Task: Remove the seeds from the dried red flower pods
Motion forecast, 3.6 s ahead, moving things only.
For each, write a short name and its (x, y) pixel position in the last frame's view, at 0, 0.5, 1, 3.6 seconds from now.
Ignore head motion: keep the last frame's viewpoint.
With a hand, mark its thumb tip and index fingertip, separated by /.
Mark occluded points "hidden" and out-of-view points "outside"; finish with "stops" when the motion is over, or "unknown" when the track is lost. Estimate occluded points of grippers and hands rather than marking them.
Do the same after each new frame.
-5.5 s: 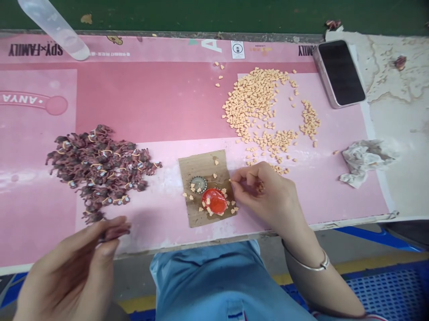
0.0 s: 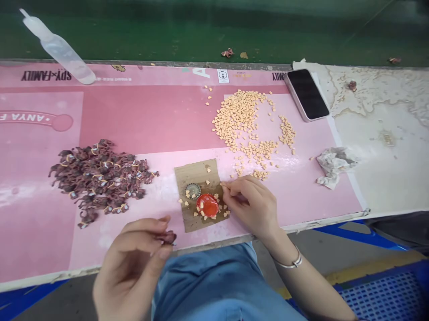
dried dark red pod: (168, 237) (197, 248) (198, 250) (152, 93)
small yellow seed: (221, 184) (217, 245) (223, 243) hidden
left hand: (168, 241)/(160, 248) (197, 253)/(186, 249) (196, 270)/(192, 246) (134, 86)/(132, 81)
right hand: (227, 183)/(232, 203) (220, 232)/(246, 279) (224, 233)/(255, 274) (286, 173)/(288, 169)

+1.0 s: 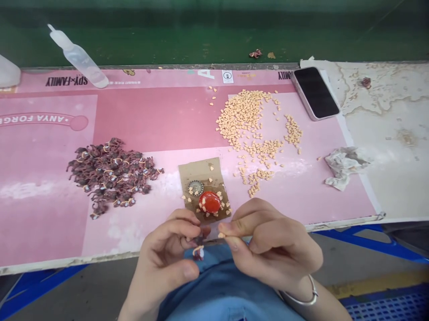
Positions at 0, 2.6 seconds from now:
dried dark red pod: (199, 243) (158, 94)
left hand: (196, 261)/(193, 238) (142, 88)/(141, 84)
right hand: (223, 226)/(251, 264) (291, 172)/(293, 168)

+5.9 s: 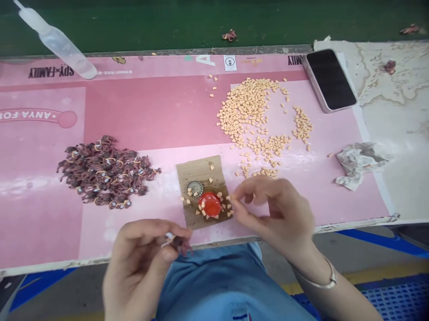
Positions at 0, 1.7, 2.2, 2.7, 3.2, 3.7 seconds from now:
dried dark red pod: (178, 243) (179, 34) (186, 38) stops
left hand: (173, 237)/(166, 233) (154, 22)/(140, 49) unknown
right hand: (236, 194)/(252, 213) (283, 175)/(282, 176) (285, 175)/(288, 174) (275, 180)/(278, 180) (239, 186)/(238, 192) (235, 182)/(235, 189)

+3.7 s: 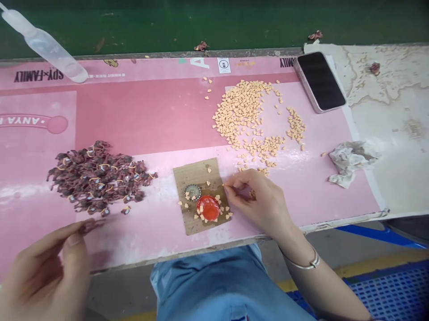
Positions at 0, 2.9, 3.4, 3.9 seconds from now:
small yellow seed: hidden hidden (276, 173) (232, 193)
right hand: (234, 184)/(234, 191) (279, 175)/(279, 177) (282, 178)/(280, 180) (243, 189)/(243, 198)

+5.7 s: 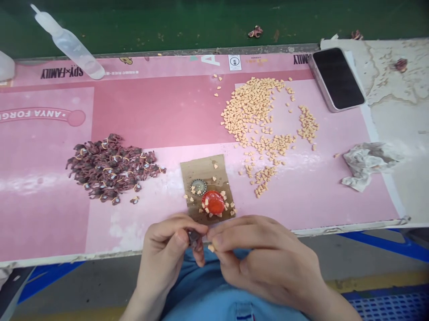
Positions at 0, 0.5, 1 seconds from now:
small yellow seed: (211, 247) (207, 240) (203, 235)

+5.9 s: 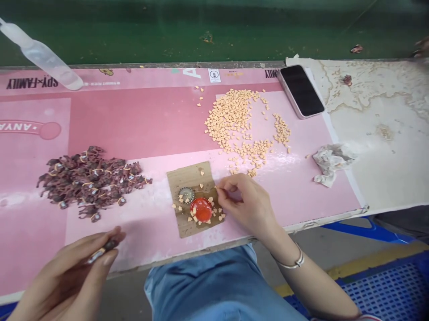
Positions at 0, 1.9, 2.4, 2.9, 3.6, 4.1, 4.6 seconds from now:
dried dark red pod: (107, 247) (133, 27) (164, 24) stops
dried dark red pod: hidden hidden hidden hidden (131, 204) (124, 217) (144, 226)
small yellow seed: hidden hidden hidden hidden (268, 186) (265, 185) (226, 195)
left hand: (109, 251)/(103, 237) (126, 40)/(111, 40) unknown
right hand: (225, 187)/(223, 194) (270, 162)/(270, 165) (275, 170)/(270, 171) (266, 170)/(260, 175) (276, 186)/(273, 184) (275, 186)/(269, 190) (237, 193)/(240, 200)

